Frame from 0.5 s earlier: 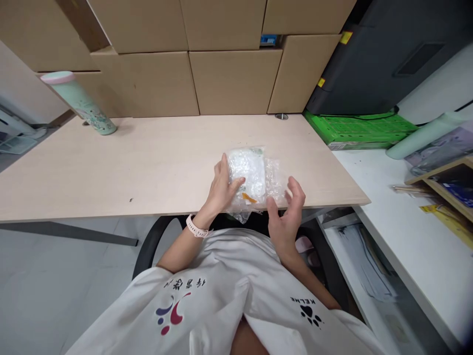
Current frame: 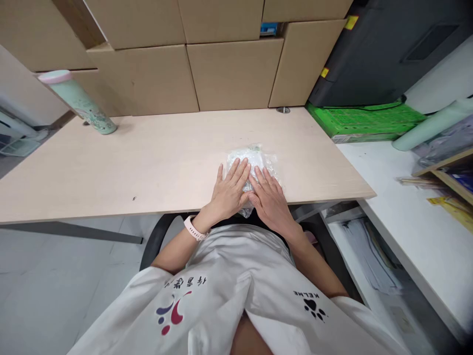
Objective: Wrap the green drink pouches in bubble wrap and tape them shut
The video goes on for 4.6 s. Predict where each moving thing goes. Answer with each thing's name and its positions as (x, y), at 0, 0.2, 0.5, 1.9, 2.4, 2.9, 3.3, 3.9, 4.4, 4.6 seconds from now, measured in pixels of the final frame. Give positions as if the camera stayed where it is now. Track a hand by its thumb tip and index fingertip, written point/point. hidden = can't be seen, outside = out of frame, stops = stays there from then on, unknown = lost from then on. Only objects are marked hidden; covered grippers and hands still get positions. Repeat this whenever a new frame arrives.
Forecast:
green and white drink pouch: (248, 171) (247, 170) (248, 172) (216, 165) (236, 171) (234, 172) (219, 169) (205, 182) (206, 183) (207, 178)
clear bubble wrap sheet with orange tape: (252, 175) (252, 173) (252, 174) (264, 163) (279, 163) (272, 162) (258, 155) (258, 157) (260, 157) (263, 157)
left hand: (252, 192)/(252, 165) (252, 191)/(252, 165) (253, 201)/(248, 173) (209, 174)/(184, 152) (232, 182)/(226, 157) (210, 194)/(217, 190) (204, 195)/(210, 193) (188, 192)/(187, 187) (181, 187)/(179, 178) (189, 182)/(185, 171)
right hand: (250, 195)/(246, 174) (251, 195)/(248, 174) (271, 185)/(263, 175) (299, 185)/(299, 185) (306, 173)/(303, 168) (244, 172)/(245, 164) (227, 170)/(227, 163) (220, 184)/(215, 176) (221, 183)/(211, 182) (222, 183)/(212, 179)

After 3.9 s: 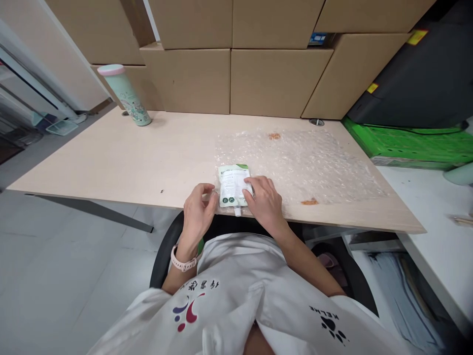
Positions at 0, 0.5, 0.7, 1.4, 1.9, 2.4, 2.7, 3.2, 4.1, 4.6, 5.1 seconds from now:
green and white drink pouch: (234, 185) (235, 187) (238, 182) (269, 181) (271, 185) (258, 181) (280, 185) (281, 189) (334, 193) (340, 201) (336, 206)
clear bubble wrap sheet with orange tape: (296, 169) (298, 169) (301, 169) (311, 170) (313, 171) (308, 181) (314, 182) (313, 182) (325, 180) (326, 181) (322, 180)
left hand: (218, 194)/(216, 188) (212, 187)/(208, 177) (222, 184)/(216, 171) (281, 203)/(289, 186) (276, 202)/(279, 191) (261, 203)/(248, 176) (287, 219)/(295, 191) (294, 231)/(302, 205) (336, 244)/(350, 198) (324, 233)/(352, 219) (323, 230)/(343, 228)
right hand: (248, 190)/(244, 181) (251, 190)/(239, 186) (253, 190)/(242, 184) (296, 200)/(291, 209) (282, 189)/(271, 185) (269, 205)/(258, 187) (293, 200)/(277, 211) (300, 206)/(288, 190) unknown

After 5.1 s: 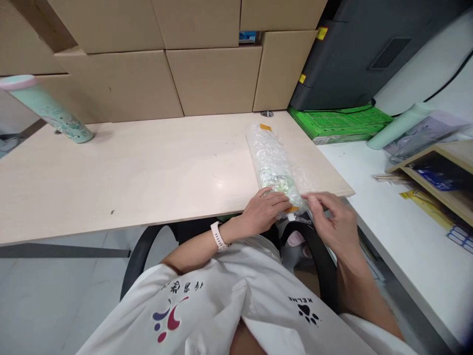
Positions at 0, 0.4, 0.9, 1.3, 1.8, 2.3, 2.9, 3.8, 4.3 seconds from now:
green and white drink pouch: (282, 189) (280, 189) (282, 204) (285, 216) (265, 216) (245, 201) (215, 176) (217, 178) (199, 183)
clear bubble wrap sheet with orange tape: (273, 168) (273, 165) (277, 184) (276, 189) (251, 179) (245, 188) (221, 178) (217, 177) (219, 148)
left hand: (277, 213)/(292, 207) (280, 211)/(293, 206) (282, 228)/(295, 226) (285, 245)/(299, 239) (241, 177)/(244, 155) (203, 186)/(227, 175) (212, 177)/(192, 153) (223, 199)/(211, 174) (200, 188)/(182, 176)
right hand: (305, 200)/(297, 199) (265, 174)/(256, 166) (297, 221)/(302, 224) (296, 222)/(288, 225) (276, 227)/(270, 217) (250, 208)/(246, 200) (237, 195)/(236, 201) (233, 184)/(225, 174) (203, 184)/(186, 183)

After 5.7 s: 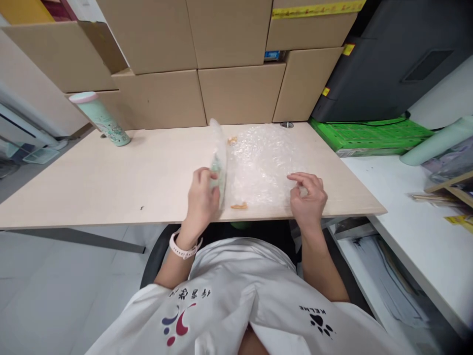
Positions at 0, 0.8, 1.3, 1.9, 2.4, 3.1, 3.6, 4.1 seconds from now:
green and white drink pouch: (217, 173) (225, 186) (242, 187) (234, 186) (208, 194) (208, 189) (240, 186) (242, 187)
clear bubble wrap sheet with orange tape: (259, 171) (268, 174) (264, 174) (264, 174) (260, 174) (265, 173) (278, 169) (280, 169)
left hand: (215, 189)/(218, 179) (228, 201)/(231, 186) (181, 203)/(181, 186) (213, 214)/(215, 208) (181, 200)/(182, 193) (182, 195)/(188, 187) (254, 207)/(257, 186) (255, 209)/(263, 200)
right hand: (300, 189)/(289, 178) (255, 196)/(244, 191) (274, 190)/(266, 189) (237, 188)/(238, 173) (213, 198)/(208, 188) (215, 198)/(207, 191) (254, 184)/(251, 195) (260, 193)/(249, 190)

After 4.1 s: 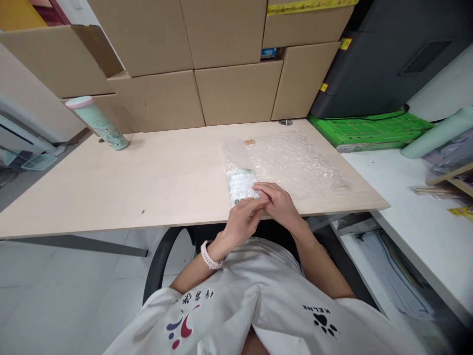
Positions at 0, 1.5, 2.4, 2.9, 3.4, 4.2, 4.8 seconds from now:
green and white drink pouch: (243, 187) (258, 190) (283, 181) (309, 196) (309, 199) (292, 219) (260, 185)
clear bubble wrap sheet with orange tape: (281, 168) (285, 176) (293, 172) (302, 178) (305, 178) (282, 198) (264, 184)
left hand: (257, 209)/(264, 200) (263, 218)/(264, 201) (286, 206)/(278, 176) (313, 231)/(331, 215) (308, 223)/(325, 219) (269, 189)/(280, 169) (244, 183)/(239, 165)
right hand: (261, 193)/(250, 189) (275, 204)/(266, 192) (271, 213)/(279, 199) (314, 215)/(309, 213) (330, 219)/(316, 220) (308, 240)/(300, 228) (266, 194)/(265, 185)

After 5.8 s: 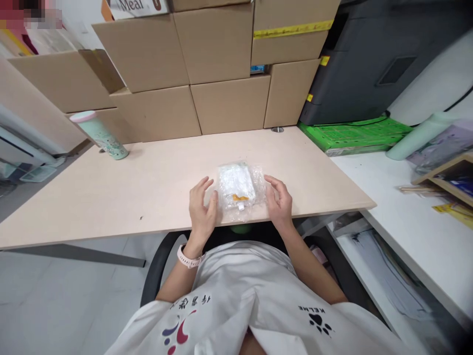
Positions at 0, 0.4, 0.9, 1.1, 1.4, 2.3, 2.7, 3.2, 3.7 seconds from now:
green and white drink pouch: (237, 183) (238, 184) (237, 181) (228, 185) (229, 189) (214, 187) (230, 189) (243, 187) (239, 187)
clear bubble wrap sheet with orange tape: (241, 188) (240, 187) (241, 181) (236, 181) (243, 187) (260, 171) (272, 171) (271, 176) (271, 176)
left hand: (217, 193)/(215, 182) (229, 198)/(227, 187) (230, 191)/(233, 181) (232, 194)/(212, 175) (220, 196)/(211, 174) (204, 194)/(193, 171) (243, 205)/(240, 188) (208, 204)/(202, 190) (233, 218)/(235, 207)
right hand: (266, 188)/(262, 178) (259, 189)/(261, 179) (244, 180)/(234, 179) (248, 184)/(234, 188) (273, 185)/(256, 184) (312, 180)/(301, 173) (328, 177)/(317, 164) (295, 178)/(291, 169) (240, 192)/(245, 179)

